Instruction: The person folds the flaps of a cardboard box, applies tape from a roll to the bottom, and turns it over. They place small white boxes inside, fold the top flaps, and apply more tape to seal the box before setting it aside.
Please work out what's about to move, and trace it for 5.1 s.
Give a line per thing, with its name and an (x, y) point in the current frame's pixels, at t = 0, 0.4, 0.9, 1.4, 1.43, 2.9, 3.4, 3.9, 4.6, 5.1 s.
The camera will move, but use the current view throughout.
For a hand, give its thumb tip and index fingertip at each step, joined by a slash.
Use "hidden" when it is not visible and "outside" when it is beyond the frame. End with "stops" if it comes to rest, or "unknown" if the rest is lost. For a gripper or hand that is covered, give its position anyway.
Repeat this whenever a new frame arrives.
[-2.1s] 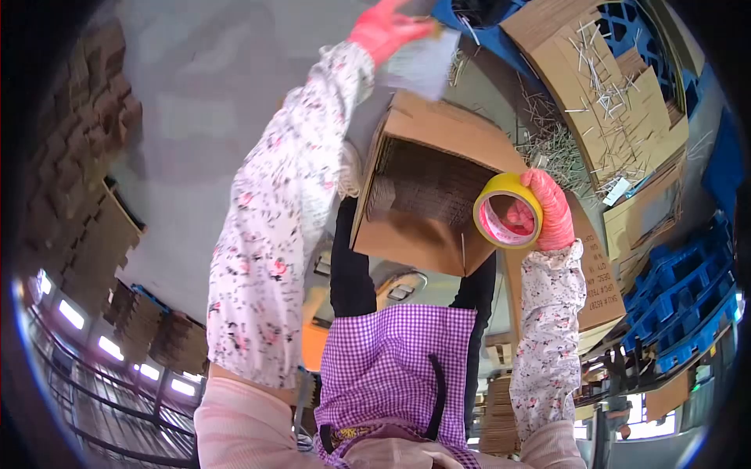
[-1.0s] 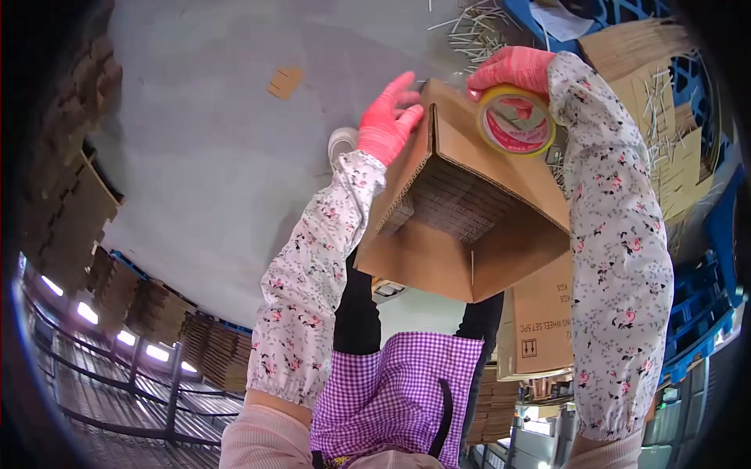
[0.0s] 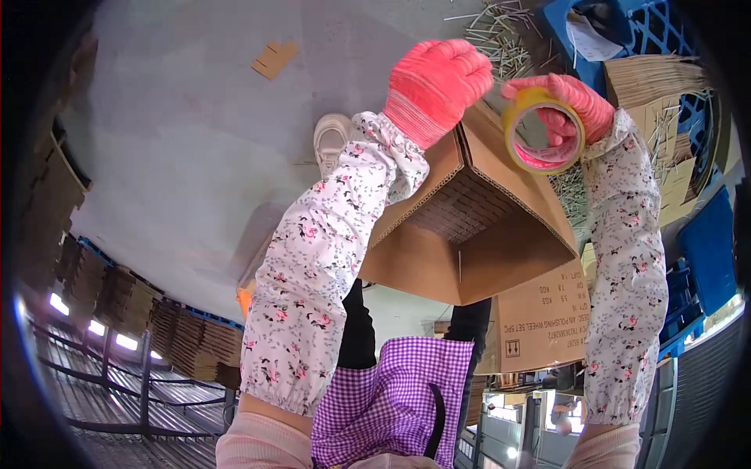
open brown cardboard box: (467, 209) (467, 209) (467, 209) (467, 209) (467, 209) (467, 209) (467, 209) (540, 206) (546, 206) (545, 200)
yellow roll of packing tape: (543, 131) (550, 126) (531, 126) (552, 130) (559, 134) (579, 167) (577, 144) (600, 153) (612, 261) (629, 280)
left hand: (469, 88)/(483, 79) (487, 98)/(502, 88) (452, 83)/(467, 73) (453, 84)/(462, 79) (444, 85)/(452, 80) (348, 230)/(346, 217) (551, 119)/(490, 68) (523, 110)/(510, 94) (525, 112)/(514, 108) (628, 162)/(637, 129)
right hand: (551, 71)/(511, 94) (547, 61)/(533, 83) (568, 105)/(528, 76) (569, 88)/(544, 83) (576, 93)/(551, 88) (594, 130)/(575, 133) (609, 126)/(573, 130) (619, 121)/(604, 140) (628, 238)/(616, 238) (651, 267)/(633, 255)

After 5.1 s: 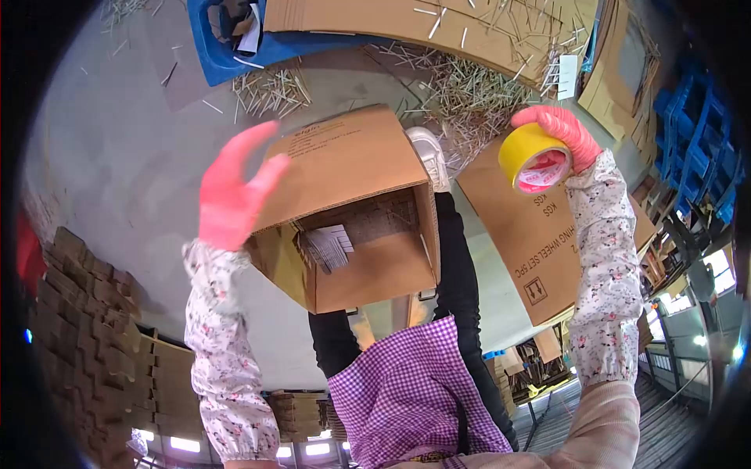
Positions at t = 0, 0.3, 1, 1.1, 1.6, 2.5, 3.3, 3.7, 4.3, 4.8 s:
yellow roll of packing tape: (535, 158) (534, 159) (531, 159) (529, 155) (500, 143) (438, 129) (343, 140) (360, 148) (364, 151) (365, 151)
left hand: (280, 162)/(269, 124) (416, 159)/(458, 114) (421, 165)/(440, 131) (405, 151)/(415, 131) (402, 119)/(391, 115) (286, 119)/(294, 100) (296, 185)/(311, 185) (313, 186)/(326, 192) (325, 212)/(325, 210) (324, 225)/(321, 220)
right hand: (545, 115)/(521, 121) (547, 119)/(520, 122) (542, 129)/(521, 127) (542, 126)/(520, 122) (514, 119)/(492, 109) (439, 104)/(437, 90) (302, 134)/(320, 126) (320, 143)/(337, 134) (322, 147)/(342, 135) (326, 148)/(344, 136)

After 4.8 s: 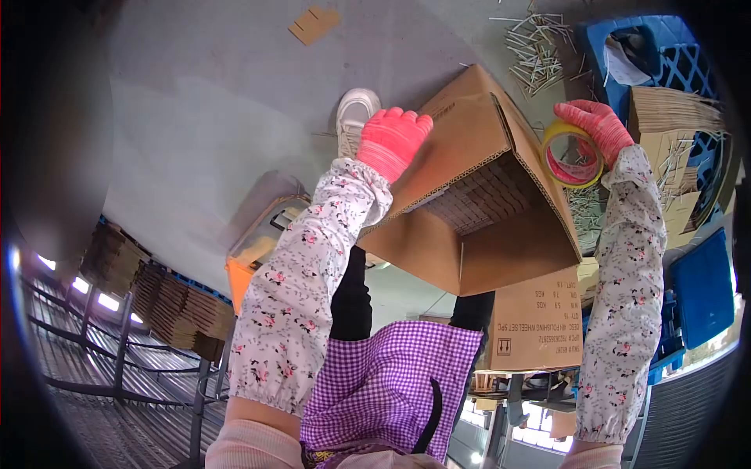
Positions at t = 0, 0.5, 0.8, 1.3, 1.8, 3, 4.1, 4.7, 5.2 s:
open brown cardboard box: (479, 190) (479, 190) (479, 190) (479, 190) (479, 190) (479, 190) (465, 181) (451, 180) (458, 183)
yellow roll of packing tape: (573, 155) (571, 152) (572, 152) (571, 153) (572, 151) (569, 153) (573, 136) (576, 173) (589, 206)
left hand: (413, 134)/(416, 126) (403, 156)/(409, 151) (369, 191)/(374, 190) (379, 111)/(412, 61) (401, 128)/(400, 121) (426, 140)/(426, 119) (478, 90)/(461, 53) (460, 99)/(448, 70) (475, 101)/(458, 72)
right hand: (558, 106)/(560, 116) (559, 108)/(560, 114) (561, 104)/(560, 111) (558, 107)/(557, 110) (559, 107)/(559, 112) (560, 108)/(557, 111) (598, 110)/(577, 124) (584, 148)/(570, 150) (594, 183)/(590, 186)

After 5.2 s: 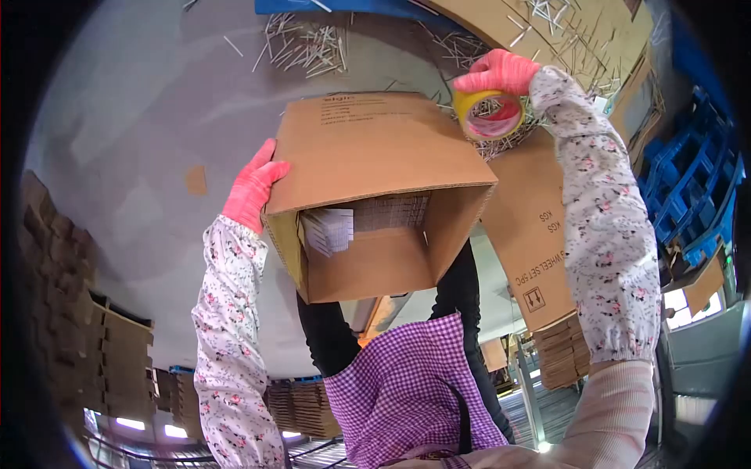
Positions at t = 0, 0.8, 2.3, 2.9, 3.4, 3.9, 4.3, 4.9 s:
open brown cardboard box: (375, 193) (392, 195) (483, 239) (412, 218) (384, 200) (408, 287) (389, 266) (355, 235)
yellow roll of packing tape: (488, 110) (475, 162) (463, 211) (423, 248) (369, 229) (371, 233) (371, 243) (266, 273)
left hand: (288, 160)/(278, 140) (280, 154)/(267, 124) (493, 155)/(486, 144) (478, 136)/(468, 128) (467, 136)/(465, 123) (429, 263)/(433, 253) (434, 251)/(432, 238) (433, 262)/(429, 248)
right hand: (462, 89)/(479, 88) (457, 139)/(462, 142) (473, 195)/(463, 198) (437, 233)/(424, 236) (393, 217)/(376, 212) (398, 233)/(379, 221) (391, 249)/(376, 231) (286, 274)/(277, 263)

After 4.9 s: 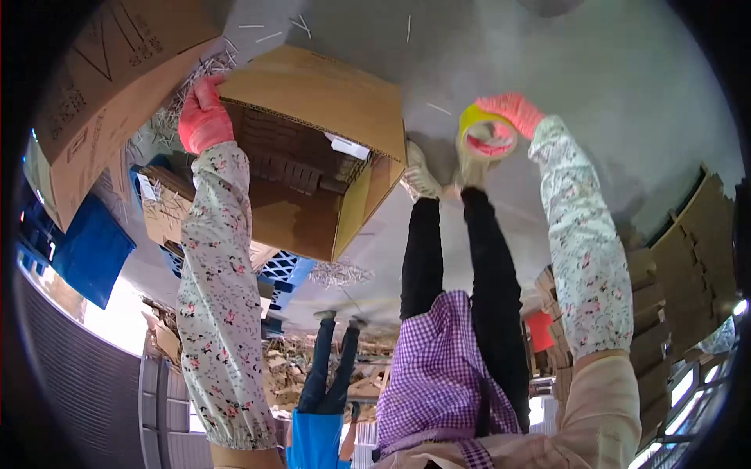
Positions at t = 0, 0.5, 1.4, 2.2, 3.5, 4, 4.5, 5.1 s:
open brown cardboard box: (307, 147) (302, 148) (313, 145) (379, 114) (470, 171) (453, 132) (439, 118) (429, 109)
yellow roll of packing tape: (488, 131) (437, 168) (421, 135) (476, 58) (429, 195) (478, 171) (489, 206) (497, 239)
left hand: (202, 76)/(216, 74) (193, 72)/(208, 67) (387, 204)/(368, 211) outside (479, 211)/(508, 170) (515, 136)/(521, 124) unknown
right hand: (480, 98)/(479, 104) (434, 144)/(429, 142) (433, 99)/(422, 104) (506, 27)/(480, 24) (443, 175)/(434, 166) (502, 157)/(491, 143) unknown

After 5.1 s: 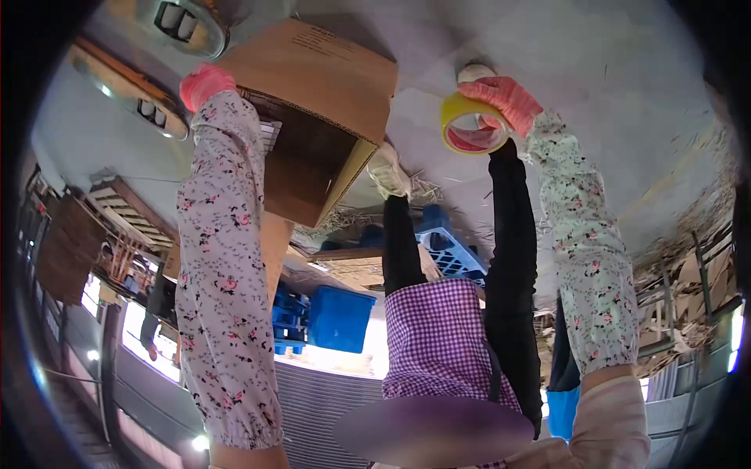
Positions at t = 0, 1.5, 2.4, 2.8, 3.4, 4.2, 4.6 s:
open brown cardboard box: (311, 117) (388, 134) (375, 97) (367, 92) (430, 155) (468, 140) (472, 144)
yellow roll of packing tape: (474, 123) (473, 99) (529, 166) (502, 198) (418, 193) (553, 162) (531, 189)
left hand: (201, 72)/(204, 78) (404, 35)/(434, 35) outside outside (459, 86)/(502, 104) (578, 118)/(581, 132) (580, 116)/(590, 134)
right hand: (458, 89)/(455, 98) (483, 88)/(473, 85) (545, 141)/(530, 142) (520, 177)/(504, 174) (444, 173)/(426, 169) (580, 175)/(562, 155) (564, 194)/(545, 178)

